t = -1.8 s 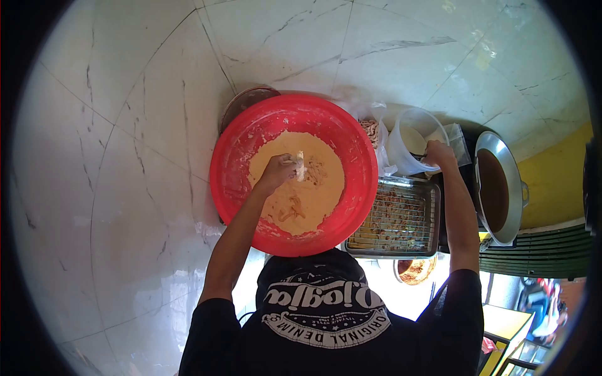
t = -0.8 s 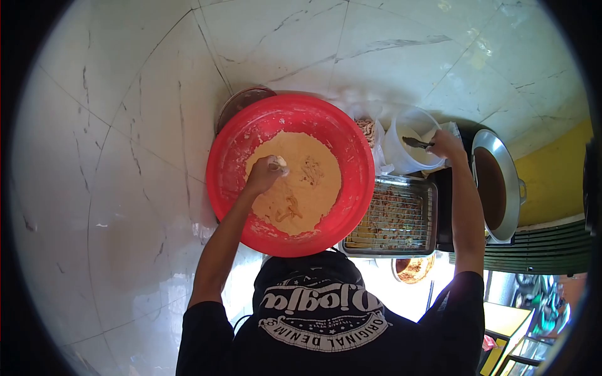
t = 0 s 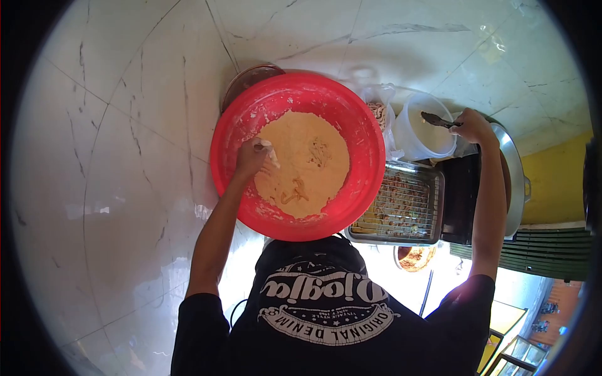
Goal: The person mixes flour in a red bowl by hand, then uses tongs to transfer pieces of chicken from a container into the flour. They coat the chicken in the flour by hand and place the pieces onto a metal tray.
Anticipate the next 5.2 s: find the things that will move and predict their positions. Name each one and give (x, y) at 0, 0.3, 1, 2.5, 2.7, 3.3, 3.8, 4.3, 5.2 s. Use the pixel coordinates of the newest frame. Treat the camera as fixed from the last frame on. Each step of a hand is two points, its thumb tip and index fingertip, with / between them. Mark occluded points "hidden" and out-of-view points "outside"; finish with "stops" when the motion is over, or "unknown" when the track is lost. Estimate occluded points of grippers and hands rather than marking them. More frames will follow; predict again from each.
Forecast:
black kitchen tongs: (444, 123) (407, 119) (335, 169) (428, 138) (429, 141) (440, 121) (438, 127) (439, 132) (337, 176)
floured chicken strip: (422, 119) (373, 112) (301, 187) (301, 187) (301, 187) (301, 187) (301, 187) (301, 187) hidden
floured chicken strip: (269, 150) (272, 155) (286, 157) hidden hidden (420, 105) (421, 112) (420, 120) (302, 191)
floured chicken strip: hidden hidden hidden (308, 140) (294, 158) (289, 157) (281, 151) (278, 151) (281, 160)
left hand: (271, 152)/(270, 150) (267, 151)/(267, 146) (285, 159)/(285, 154) (308, 145)/(309, 144) (296, 152)/(297, 156) (288, 157)/(287, 157) (282, 159)/(278, 155) (279, 158)/(274, 155) (285, 160)/(283, 150)
right hand: (453, 132)/(458, 129) (423, 128)/(424, 116) (352, 182)/(351, 166) (433, 146)/(440, 137) (434, 147)/(439, 137) (447, 135)/(454, 125) (445, 141)/(452, 134) (448, 145)/(454, 136) (354, 184)/(357, 170)

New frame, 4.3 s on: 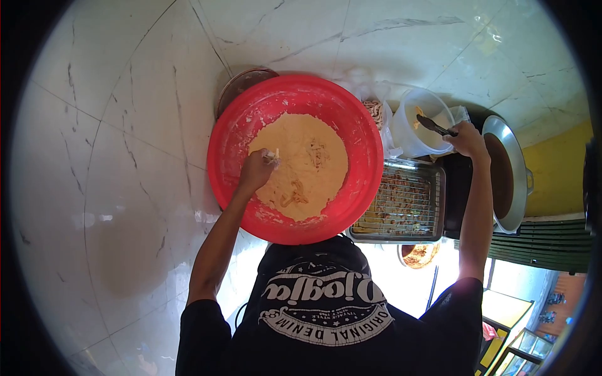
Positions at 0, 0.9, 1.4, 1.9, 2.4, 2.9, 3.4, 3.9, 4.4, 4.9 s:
black kitchen tongs: (437, 128) (334, 177) (331, 166) (393, 128) (431, 129) (427, 135) (446, 115) (444, 126) (444, 126) (391, 134)
floured chicken strip: (418, 117) (300, 194) (300, 194) (300, 194) hidden hidden hidden hidden hidden hidden
floured chicken strip: (275, 155) (279, 164) (291, 156) (356, 126) (414, 126) (418, 115) (422, 103) (424, 119) (422, 120) (354, 125)
floured chicken strip: hidden hidden hidden hidden (312, 139) (290, 140) (282, 149) (282, 148) (272, 155) (272, 155)
left hand: (276, 161)/(271, 158) (281, 164)/(279, 153) (294, 160)/(294, 157) (304, 158)/(309, 154) (315, 145)/(317, 142) (286, 140)/(287, 137) (279, 147)/(281, 144) (282, 154)/(280, 148) (267, 160)/(267, 159) (273, 161)/(271, 157)
right hand: (446, 141)/(453, 132) (352, 185)/(354, 171) (351, 174)/(347, 158) (413, 142)/(409, 128) (440, 138)/(446, 128) (434, 141)/(439, 130) (456, 126)/(458, 121) (453, 137)/(456, 130) (453, 138)/(458, 131) (409, 148)/(410, 139)

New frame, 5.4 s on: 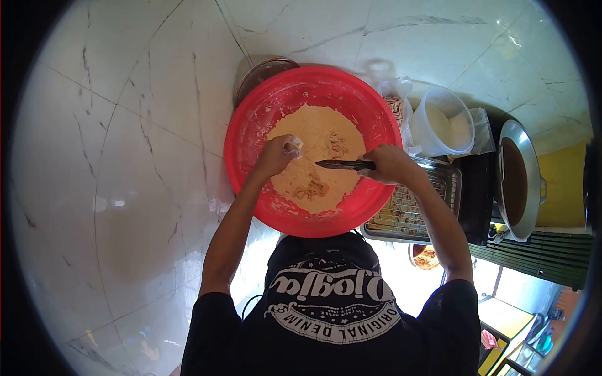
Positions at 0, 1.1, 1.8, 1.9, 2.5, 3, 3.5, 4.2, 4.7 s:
black kitchen tongs: (348, 164) (460, 108) (444, 134) (444, 132) (456, 119) (454, 124) (439, 127) (448, 118) (465, 109)
floured chicken strip: (297, 144) (436, 95) (435, 105) (435, 106) (435, 113) hidden hidden (431, 113) (441, 108)
floured chicken strip: hidden hidden (331, 146) (329, 144) (316, 139) (312, 141) (303, 148) stops
left hand: (297, 151)/(296, 147) (327, 152)/(332, 152) (332, 144)/(328, 135) (333, 147)/(328, 136) (322, 143)/(317, 132) (318, 146)/(314, 133) (309, 152)/(306, 141) stops
right hand: (366, 175)/(365, 165) (475, 122)/(478, 109) (452, 141)/(456, 130) (452, 141)/(456, 130) (468, 131)/(474, 121) (465, 135)/(473, 122) (440, 139)/(445, 123) (460, 128)/(461, 117) (478, 120)/(481, 108)

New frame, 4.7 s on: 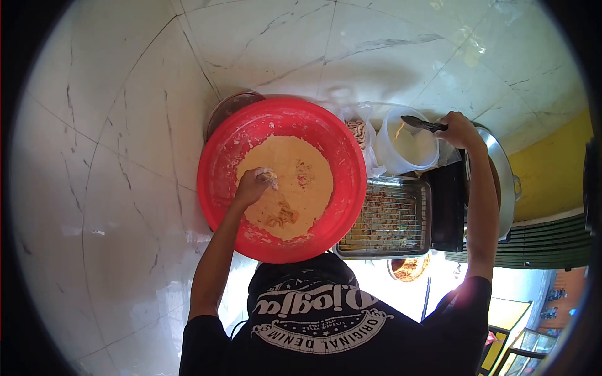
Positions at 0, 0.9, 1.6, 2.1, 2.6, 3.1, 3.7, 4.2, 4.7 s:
black kitchen tongs: (425, 125) (423, 129) (412, 123) (308, 206) (310, 186) (398, 133) (411, 146) (416, 137) (418, 144)
floured chicken strip: (400, 128) (397, 133) (370, 124) (282, 213) hidden hidden hidden hidden hidden
floured chicken strip: (270, 177) (262, 178) (260, 175) (260, 174) (275, 177) (362, 127) (384, 130) (397, 132) (399, 130)
floured chicken strip: hidden hidden hidden hidden hidden hidden hidden (284, 168) (257, 169)
left hand: (273, 180)/(273, 172) (266, 182)/(264, 175) (262, 179)/(262, 172) (262, 177)/(262, 171) (276, 178)/(278, 174) (296, 174)/(299, 169) (294, 171)/(296, 170) (282, 171)/(285, 170) (260, 172)/(257, 171)
right hand: (438, 134)/(442, 122) (438, 139)/(440, 127) (436, 137)/(433, 119) (326, 212)/(322, 199) (330, 192)/(325, 183) (417, 146)/(416, 135) (421, 153)/(423, 143) (429, 148)/(431, 136) (430, 156)/(433, 146)

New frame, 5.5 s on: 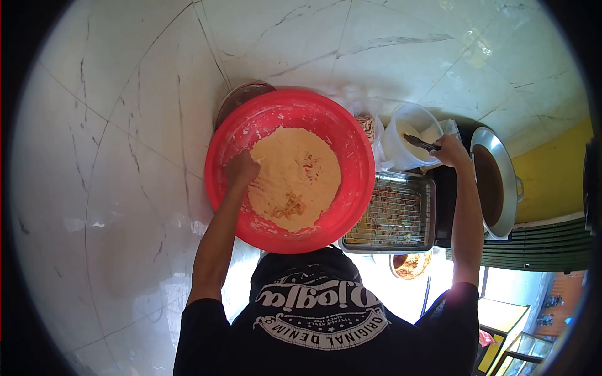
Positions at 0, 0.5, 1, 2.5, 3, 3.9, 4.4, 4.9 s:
black kitchen tongs: (422, 144) (424, 146) (431, 136) (328, 177) (420, 130) (415, 138) (426, 130) (413, 145)
floured chicken strip: (404, 134) (407, 137) (408, 124) (293, 200) hidden hidden hidden hidden
floured chicken strip: hidden hidden (259, 161) (292, 166) (393, 119) (401, 136) (407, 128) (410, 128)
left hand: (255, 163)/(248, 158) (257, 164)/(251, 163) (261, 165)/(256, 163) (290, 169)/(294, 159) (297, 168)/(300, 167) (259, 162)/(256, 155) (253, 164)/(251, 160) (260, 173)/(256, 170)
right hand: (434, 154)/(437, 145) (434, 159)/(437, 154) (442, 150)/(446, 140) (346, 187)/(345, 174) (434, 145)/(436, 133) (427, 145)/(432, 137) (443, 137)/(444, 137) (421, 150)/(428, 145)

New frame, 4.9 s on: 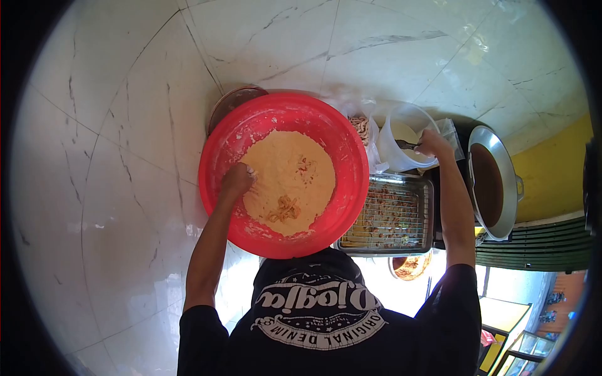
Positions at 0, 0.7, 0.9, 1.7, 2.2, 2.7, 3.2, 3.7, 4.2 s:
black kitchen tongs: (409, 146) (427, 133) (426, 136) (425, 140) (407, 126) (312, 202) (318, 175) (347, 165) (432, 129)
floured chicken strip: (404, 129) (408, 130) (407, 134) (408, 132) (380, 109) (283, 204) hidden hidden hidden
floured chicken strip: (251, 173) (246, 170) (245, 169) (249, 172) (253, 164) (263, 167) (278, 167) (311, 162) (409, 125)
left hand: (253, 178)/(250, 174) (243, 173)/(234, 165) (249, 170)/(244, 168) (249, 174)/(244, 171) (251, 167)/(247, 163) (261, 167)/(259, 167) (275, 166)/(274, 157) (287, 160)/(288, 152) (299, 167)/(300, 164)
right hand: (417, 150)/(425, 146) (441, 141)/(444, 136) (440, 141)/(445, 136) (434, 153)/(439, 147) (423, 140)/(431, 132) (329, 209)/(330, 199) (337, 186)/(334, 171) (368, 174)/(364, 164) (449, 140)/(450, 126)

